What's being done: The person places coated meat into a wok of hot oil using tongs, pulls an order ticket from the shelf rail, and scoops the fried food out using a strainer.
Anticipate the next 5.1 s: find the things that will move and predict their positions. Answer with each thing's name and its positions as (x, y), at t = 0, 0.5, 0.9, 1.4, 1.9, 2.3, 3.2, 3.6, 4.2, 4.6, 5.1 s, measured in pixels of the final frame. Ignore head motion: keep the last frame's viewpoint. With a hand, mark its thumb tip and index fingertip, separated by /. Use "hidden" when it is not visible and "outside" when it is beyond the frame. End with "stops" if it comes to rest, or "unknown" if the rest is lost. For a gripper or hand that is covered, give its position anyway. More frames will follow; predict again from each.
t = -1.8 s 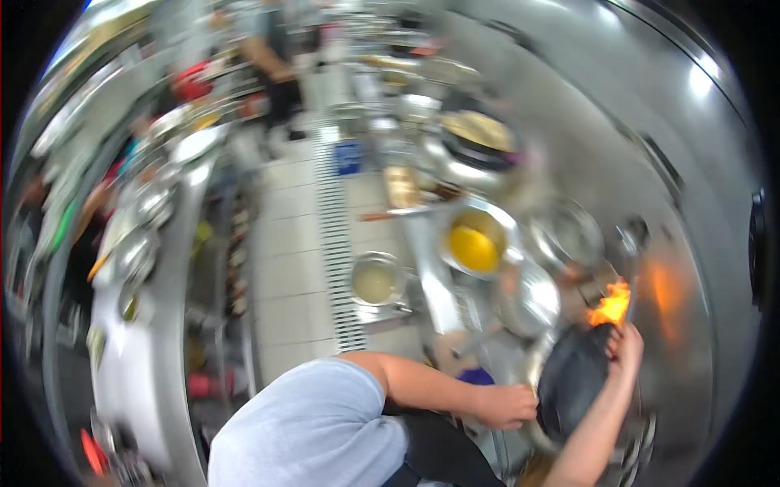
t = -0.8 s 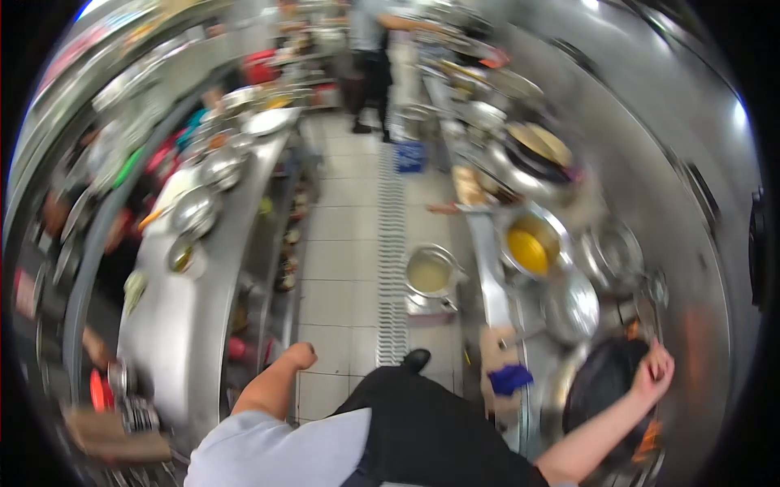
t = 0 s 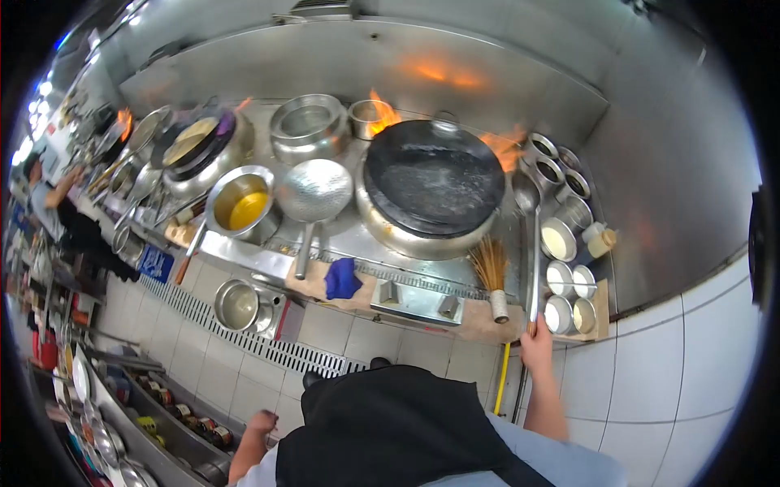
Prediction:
steel ladle with brown wooden grip: (191, 236) (191, 236) (191, 236) (191, 236) (191, 236) (191, 236) (191, 236) (191, 236) (200, 216) (189, 188) (170, 139)
wire skimmer with metal handle: hidden hidden (163, 173) (163, 173) (165, 152) (166, 148) (162, 161) (175, 161) stops
large mesh strainer with wooden handle: (140, 135) (140, 135) (140, 135) (140, 135) (140, 135) (140, 135) (140, 135) (129, 138) (115, 137) (115, 137) (122, 137)
left hand: (278, 416)/(275, 417) (240, 423)/(239, 421) (207, 438)/(209, 435) (167, 399)/(170, 399) (127, 350)/(131, 353) (117, 284)/(120, 284) (98, 198)/(105, 201) (111, 169)/(117, 173) (127, 205)/(130, 211) (100, 172)/(102, 173) (110, 168)/(115, 170)
right hand: (524, 331)/(533, 308) (459, 302)/(465, 282) (249, 354)/(247, 340) (154, 269)/(159, 257) (160, 183)/(167, 171) (158, 178)/(165, 170) (144, 205)/(151, 189) (154, 206)/(160, 190) (185, 252)/(201, 243) (170, 242)/(177, 235) (169, 163)/(174, 160)

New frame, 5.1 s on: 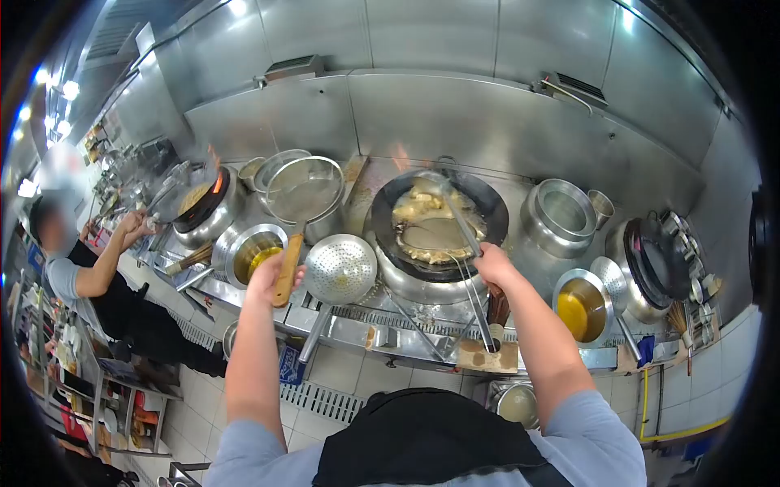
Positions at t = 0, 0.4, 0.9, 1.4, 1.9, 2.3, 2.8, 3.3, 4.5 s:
steel ladle with brown wooden grip: (461, 222) (441, 228) (463, 219) (484, 211) (448, 219) (430, 226) (458, 210) (445, 227) (452, 233)
large mesh strainer with wooden handle: (303, 192) (301, 181) (310, 160) (364, 168) (402, 180) (393, 183) (398, 192) (405, 195) (396, 171)
batch of fried meat strips: (436, 224) (436, 224) (436, 224) (436, 224) (436, 224) (428, 208) (414, 196) (415, 202) (397, 191)
left hand: (283, 252)/(296, 257) (294, 253)/(297, 255) (294, 265)/(297, 264) (346, 270)/(343, 262) (399, 273)/(394, 269) (407, 260)/(409, 260) (398, 256)/(400, 259) (393, 273)/(394, 273) (371, 253)/(372, 248)
right hand: (477, 262)/(477, 258) (460, 270)/(463, 262) (474, 269)/(475, 263) (485, 245)/(484, 246) (447, 231)/(447, 234) (431, 232)/(432, 235) (472, 252)/(472, 253) (475, 278)/(470, 273) (467, 278)/(467, 275)

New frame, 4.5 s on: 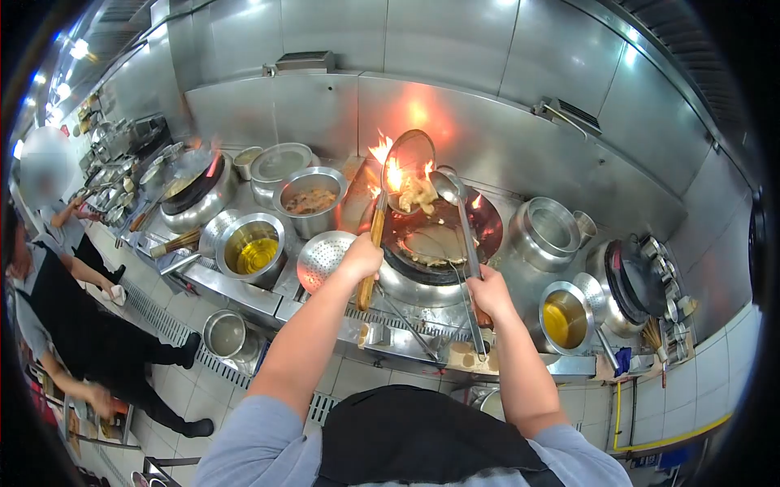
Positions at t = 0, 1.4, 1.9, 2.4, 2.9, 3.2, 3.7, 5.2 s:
steel ladle with brown wooden grip: (467, 234) (522, 310) (512, 327) stops
wire skimmer with metal handle: (447, 256) (447, 256) (452, 258) (448, 217) (481, 233) (450, 241) (453, 241) (474, 237)
large mesh strainer with wooden handle: (406, 173) (313, 163) (341, 160) (354, 168) (335, 180) (331, 188) (335, 232) (313, 239)
batch of fried meat strips: (414, 191) (443, 234) (443, 234) (443, 234) (443, 234) (433, 248) (438, 247) (318, 251)
left hand: (378, 250)/(378, 245) (290, 265)/(293, 263) (317, 264)/(321, 258) (327, 272)/(330, 267) (311, 294)/(314, 288) (309, 300)/(312, 295) (313, 350)/(314, 341) (288, 364)/(294, 355)
right hand: (469, 279)/(468, 277) (507, 349)/(520, 340) (469, 308)/(480, 287) (502, 252)/(499, 247) (538, 265)/(539, 269) (498, 285)/(501, 289) (492, 298)/(495, 301) (519, 285)/(517, 286)

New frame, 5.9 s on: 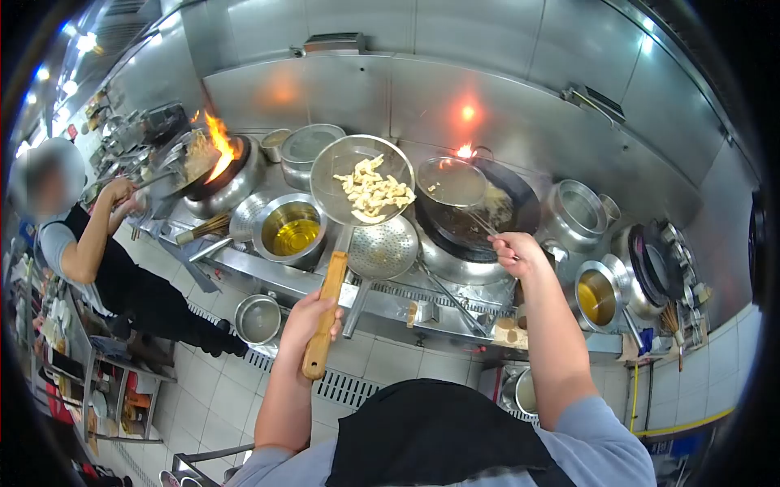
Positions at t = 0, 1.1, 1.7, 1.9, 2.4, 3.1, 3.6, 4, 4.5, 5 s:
wire skimmer with metal handle: (461, 195) (525, 169) (496, 206) (491, 219) (488, 220) (488, 220) hidden hidden hidden hidden
large mesh strainer with wooden handle: (362, 183) (362, 162) (347, 164) (347, 164) (354, 162) (344, 167) (342, 278) outside hidden hidden
batch of fried meat strips: (373, 189) (373, 162) (355, 164) (355, 164) (364, 163) (351, 167) (375, 327) outside hidden outside
left hand: (331, 298)/(337, 289) (303, 241)/(332, 248) (294, 272)/(327, 280) (300, 271)/(334, 280) (323, 229)/(342, 242) (324, 413)/(335, 409) outside outside outside outside
right hand: (498, 237)/(495, 240) (561, 227)/(557, 223) (537, 249)/(538, 238) (531, 273)/(532, 265) (546, 333)/(561, 325) (336, 210)/(339, 213) (482, 324)/(456, 326) outside outside outside

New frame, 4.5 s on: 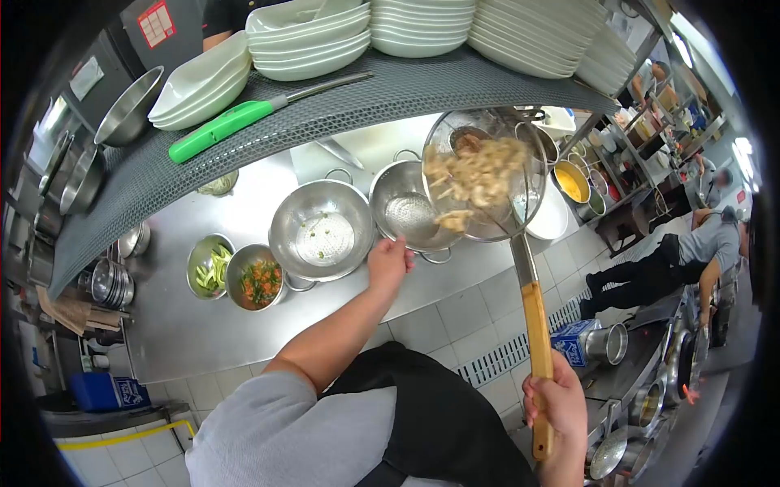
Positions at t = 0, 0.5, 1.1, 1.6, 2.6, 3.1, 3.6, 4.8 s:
large mesh strainer with wooden handle: (485, 177) (501, 173) (637, 293) (667, 476) hidden hidden (649, 459) (649, 459)
batch of fried meat strips: (478, 177) (416, 202) (416, 202) (416, 202) (416, 202) (416, 202) hidden hidden
left hand: (401, 236)/(404, 248) (400, 236)/(406, 244) (477, 325)/(473, 332) (510, 344)/(506, 349) (472, 299)/(463, 300) (503, 308)/(492, 308) (478, 223)/(478, 231) (581, 353)/(576, 356)
right hand: (537, 384)/(533, 354) (522, 379)/(526, 350) (573, 450)/(574, 424) outside (637, 453)/(636, 448) (554, 380)/(551, 379) (529, 369)/(531, 367) outside

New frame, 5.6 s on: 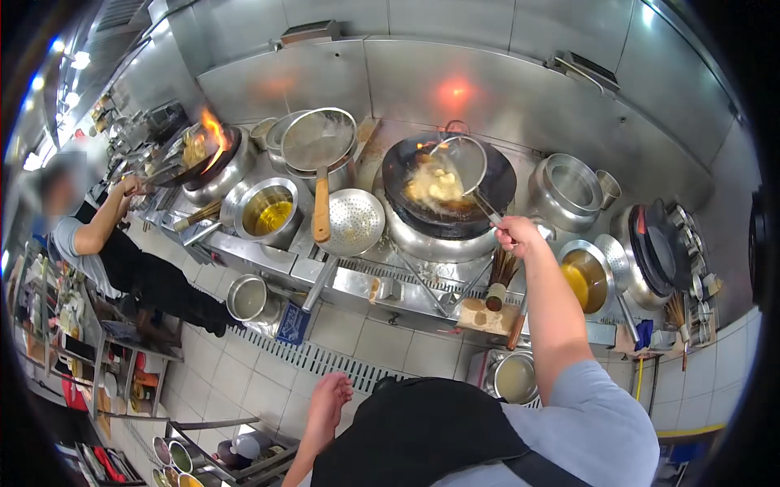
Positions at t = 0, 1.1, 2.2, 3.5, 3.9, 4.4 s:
small steel bowl for green vegetable strips: hidden hidden outside (702, 225) (574, 361) hidden
left hand: (334, 371)/(340, 373) (316, 291)/(342, 296) (501, 399)/(492, 395) (513, 471)/(504, 474) (566, 463)/(553, 457) unknown
right hand: (498, 225)/(496, 226) (483, 219)/(484, 221) outside (706, 240)/(712, 223) (606, 358)/(593, 349) outside

